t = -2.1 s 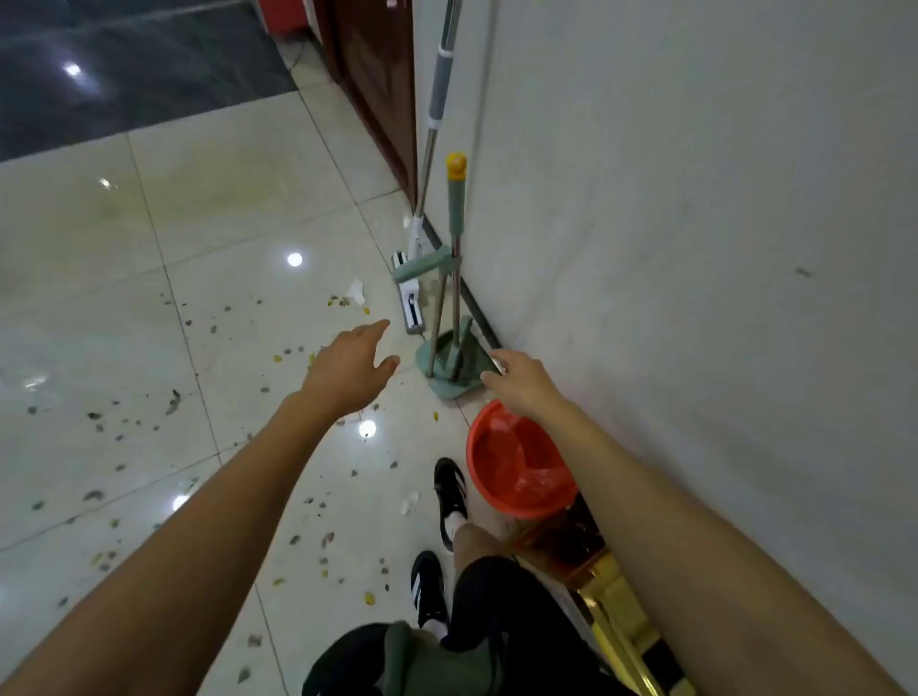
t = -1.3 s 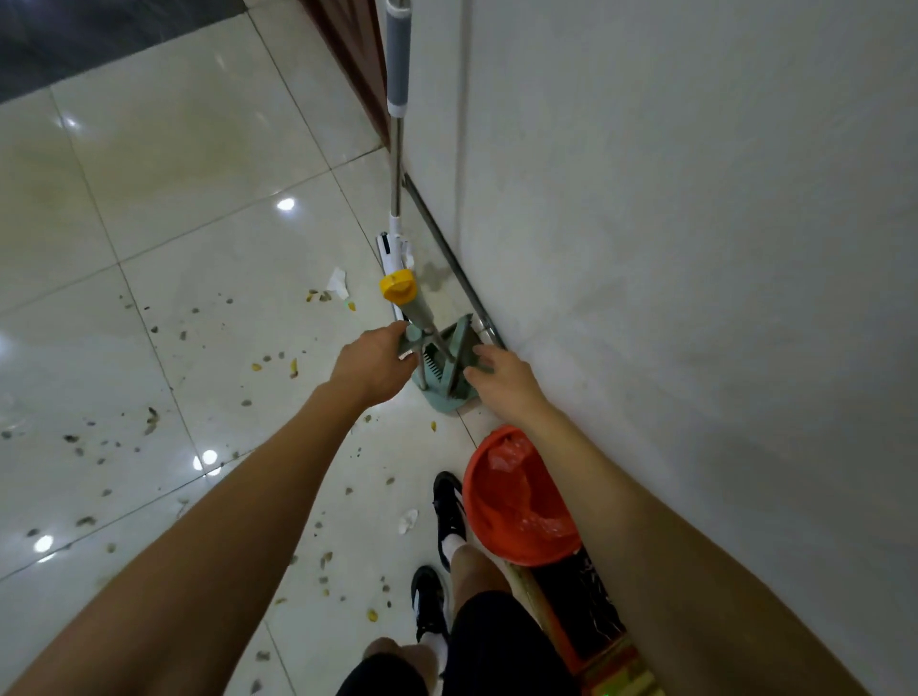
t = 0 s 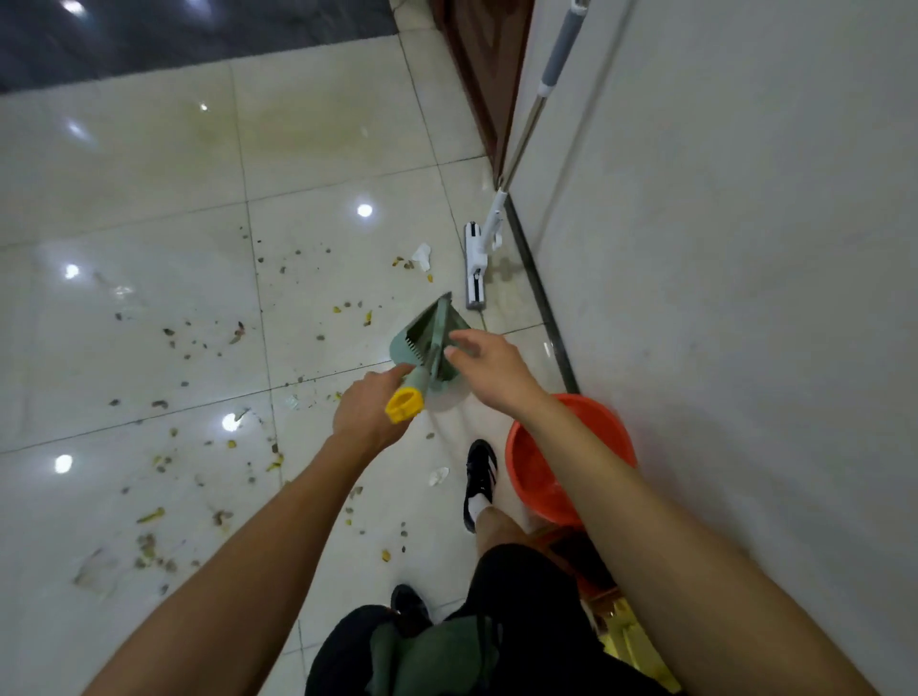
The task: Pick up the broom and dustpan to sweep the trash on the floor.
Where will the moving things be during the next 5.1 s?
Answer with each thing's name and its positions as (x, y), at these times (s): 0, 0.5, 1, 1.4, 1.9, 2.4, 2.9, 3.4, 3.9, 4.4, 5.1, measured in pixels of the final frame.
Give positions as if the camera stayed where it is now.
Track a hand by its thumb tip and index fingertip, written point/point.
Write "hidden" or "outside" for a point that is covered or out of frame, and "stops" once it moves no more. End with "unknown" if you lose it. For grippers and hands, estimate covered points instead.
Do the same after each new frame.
green broom with yellow-tipped handle: (429, 359) (298, 525) (280, 619) (338, 623) (406, 677) outside outside outside outside outside outside
green long-handled dustpan: (423, 344) (331, 394) (299, 449) (295, 475) (330, 539) (360, 554) (370, 573) (316, 590) (325, 610) (255, 610) (156, 623)
left hand: (411, 395)/(413, 376) (297, 548)/(299, 516) (282, 646)/(284, 616) outside/(253, 668) outside outside outside outside outside outside outside
right hand: (447, 350)/(449, 334) (271, 621)/(290, 619) outside outside outside outside outside outside outside outside outside

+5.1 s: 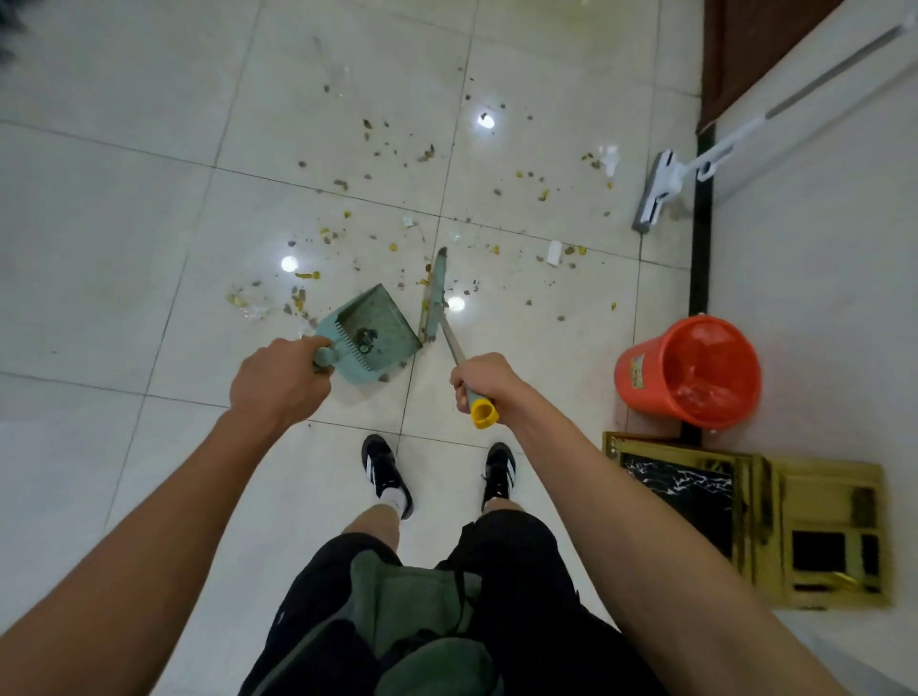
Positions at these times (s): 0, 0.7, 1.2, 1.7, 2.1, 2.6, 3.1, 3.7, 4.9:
green broom with yellow-tipped handle: (448, 330) (401, 433) (355, 546) (382, 471) (463, 387) (499, 437) (548, 406) (529, 318) (328, 380)
green long-handled dustpan: (367, 334) (366, 520) outside (390, 584) (459, 502) (491, 565) (514, 511) (513, 411) (256, 476)
peel, shell and paper scraps: (394, 247) (394, 247) (394, 247) (394, 247) (394, 247) (394, 247) (394, 247) (501, 266) (351, 298)
left hand: (320, 362)/(325, 358) (330, 593)/(337, 593) outside (394, 639)/(390, 619) (445, 552)/(441, 532) (480, 628)/(475, 605) (509, 549)/(505, 530) (496, 447)/(492, 436) (247, 525)/(252, 509)
right hand: (461, 391)/(460, 380) (464, 469)/(458, 460) (440, 522)/(439, 522) (457, 439)/(448, 438) (549, 367)/(538, 367) (592, 410)/(579, 408) (628, 367)/(617, 367) (612, 308)/(601, 309) (414, 367)/(411, 364)

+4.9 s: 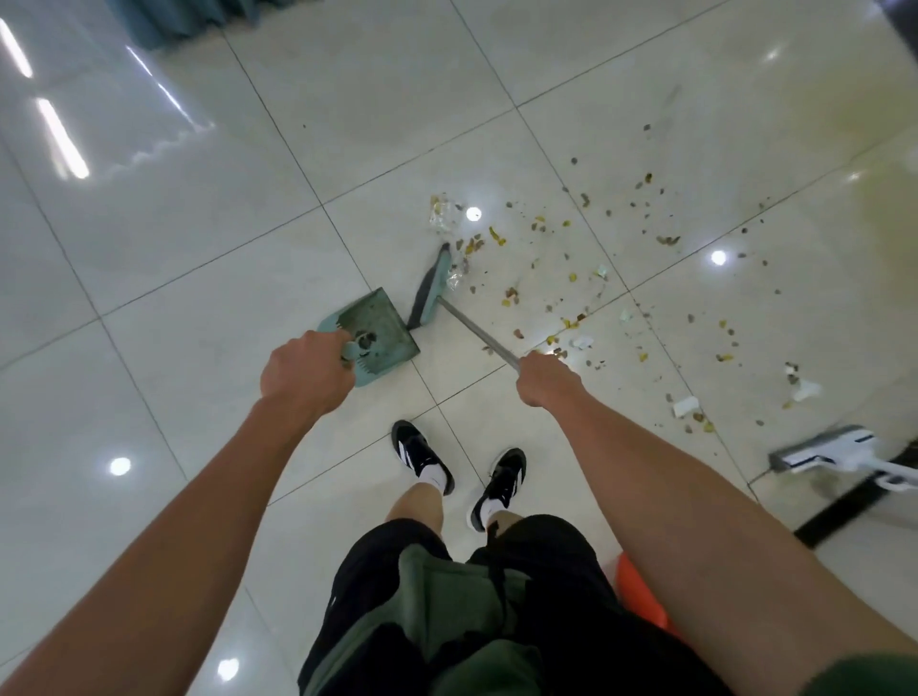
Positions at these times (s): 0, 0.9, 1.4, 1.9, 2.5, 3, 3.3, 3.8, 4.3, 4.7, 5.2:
green broom with yellow-tipped handle: (468, 323) (612, 336) (471, 203) (431, 165) (548, 301) (595, 340) (606, 257) (531, 86) (558, 132) (586, 241) (610, 265)
green long-handled dustpan: (372, 336) (541, 344) (385, 217) (352, 156) (461, 235) (541, 282) (518, 210) (459, 42) (492, 37) (549, 126) (584, 163)
peel, shell and paper scraps: (545, 287) (567, 288) (567, 288) (567, 288) (581, 300) (617, 333) (542, 320) (542, 320) (542, 320) (547, 327) (559, 319)
left hand: (337, 360)/(346, 353) (492, 332)/(498, 334) (340, 210)/(349, 216) (308, 160)/(314, 165) (423, 224)/(436, 223) (513, 240)/(515, 248) (486, 169)/(489, 177) (426, 23)/(426, 31) (465, 16)/(471, 28) (525, 99)/(534, 108) (562, 123)/(567, 131)
right hand: (534, 379)/(531, 374) (661, 416)/(652, 415) (516, 264)/(523, 259) (468, 227)/(466, 226) (571, 387)/(570, 384) (605, 428)/(602, 418) (618, 357)/(611, 346) (543, 151)/(540, 158) (561, 202)/(558, 208) (569, 318)/(567, 318) (580, 352)/(584, 344)

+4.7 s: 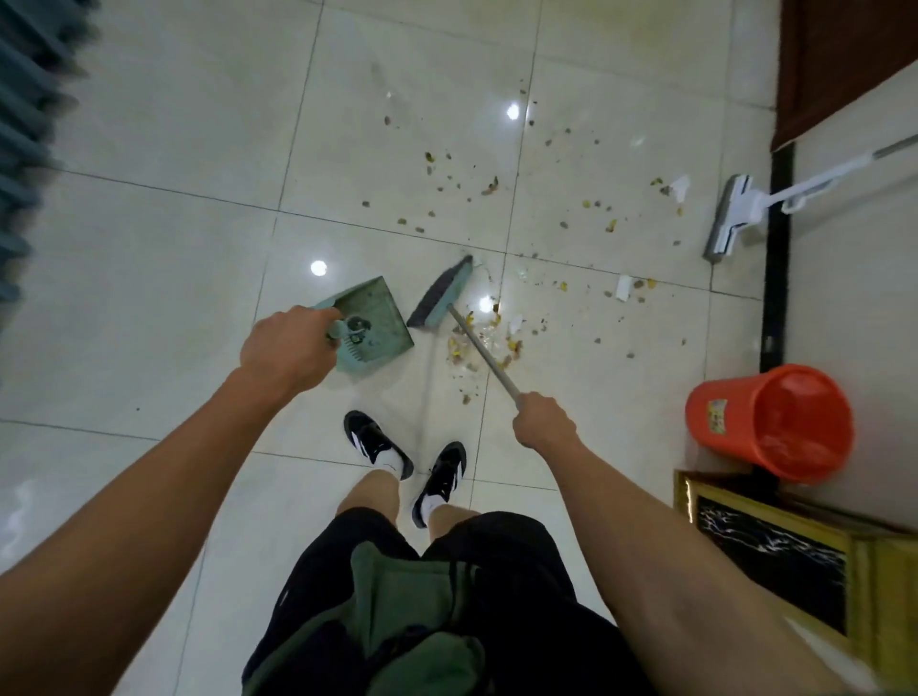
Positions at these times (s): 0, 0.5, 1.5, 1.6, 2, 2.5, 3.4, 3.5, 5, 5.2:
green broom with yellow-tipped handle: (475, 340) (513, 348) (265, 122) (282, 123) (392, 178) (452, 265) (360, 58) (348, 24) (438, 125) (460, 170)
green long-handled dustpan: (367, 326) (427, 331) (152, 122) (174, 119) (288, 136) (353, 177) (238, 35) (234, 8) (340, 23) (373, 61)
peel, shell and paper scraps: (482, 344) (486, 337) (473, 282) (473, 282) (473, 282) (473, 313) (430, 262) (430, 262) (430, 262) (477, 262)
left hand: (330, 334)/(340, 323) (381, 328)/(388, 324) (107, 148)/(117, 147) (129, 142)/(141, 139) (244, 124)/(256, 126) (315, 149)/(326, 155) (170, 19)/(188, 27) outside/(181, 4) outside/(319, 6) (345, 26)/(353, 38)
right hand: (528, 416)/(524, 409) (566, 441)/(558, 421) (325, 186)/(326, 191) (335, 187)/(338, 191) (429, 253)/(429, 255) (459, 351)/(462, 348) (394, 148)/(389, 151) (386, 112)/(376, 114) (439, 201)/(444, 207) (453, 245)/(458, 250)

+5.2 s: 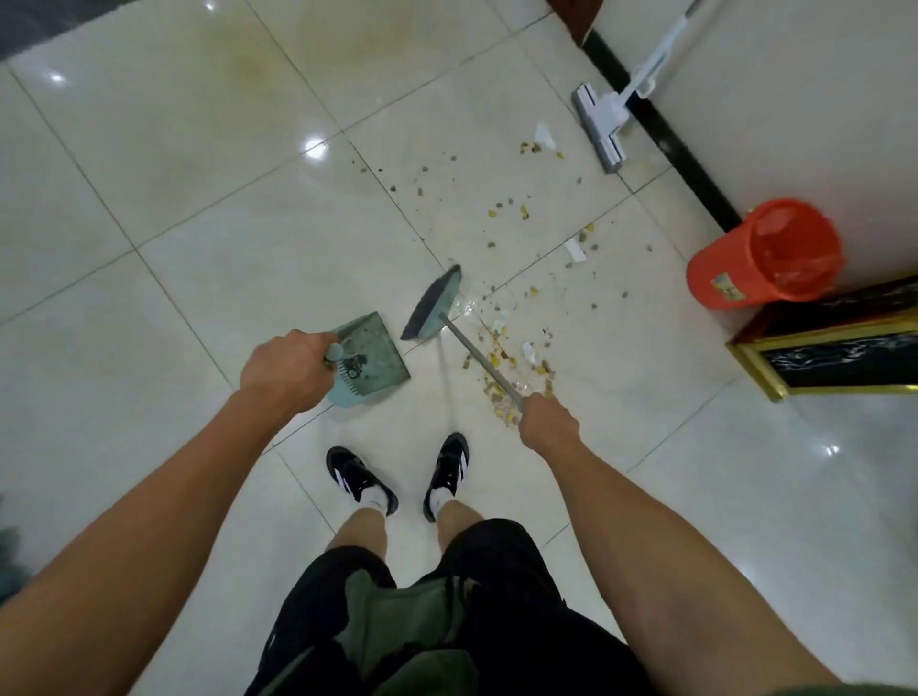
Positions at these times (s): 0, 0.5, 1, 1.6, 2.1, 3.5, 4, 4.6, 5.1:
green broom with yellow-tipped handle: (470, 347) (541, 377) (451, 278) (307, 153) (317, 56) (496, 307) (426, 203) (419, 201) (488, 310)
green long-handled dustpan: (364, 360) (452, 355) (353, 296) (187, 162) (238, 59) (394, 252) (335, 204) (304, 123) (403, 237)
peel, shell and paper scraps: (509, 373) (525, 383) (490, 366) (490, 366) (490, 366) (506, 358) (503, 319) (503, 319) (506, 356)
left hand: (323, 359)/(332, 358) (412, 344)/(418, 345) (309, 290)/(316, 293) (142, 160)/(159, 165) (180, 51)/(182, 58) (365, 218)/(371, 223) (298, 173)/(303, 179) (279, 127)/(293, 130) (365, 209)/(378, 213)
right hand: (531, 416)/(529, 410) (595, 461)/(588, 452) (514, 365)/(510, 351) (381, 216)/(379, 216) (361, 112)/(362, 118) (516, 390)/(516, 387) (446, 296)/(443, 292) (432, 283)/(438, 283) (477, 405)/(480, 400)

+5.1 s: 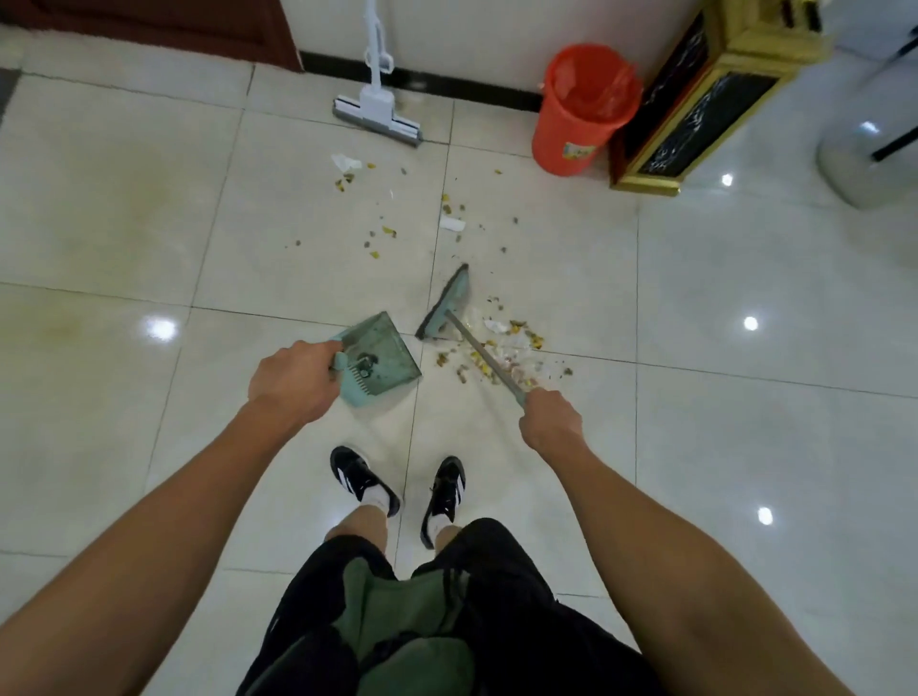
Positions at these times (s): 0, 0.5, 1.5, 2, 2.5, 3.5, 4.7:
green broom with yellow-tipped handle: (475, 343) (391, 297) (159, 180) (261, 154) (363, 247) (293, 136) (366, 130)
green long-handled dustpan: (373, 359) (306, 343) (80, 222) (151, 162) (214, 191) (189, 132) (252, 59)
peel, shell and paper scraps: (499, 352) (481, 313) (481, 313) (481, 313) (480, 333) (477, 297) (477, 297)
left hand: (328, 369)/(337, 361) (244, 358)/(257, 355) (9, 235)/(11, 241) (92, 158)/(95, 164) (160, 171)/(168, 177) (117, 117)/(116, 123) (204, 37)/(200, 42)
right hand: (537, 416)/(534, 410) (473, 366)/(463, 364) (232, 216)/(234, 219) (320, 195)/(324, 197) (394, 309)/(403, 308) (340, 200)/(342, 201) (378, 189)/(383, 194)

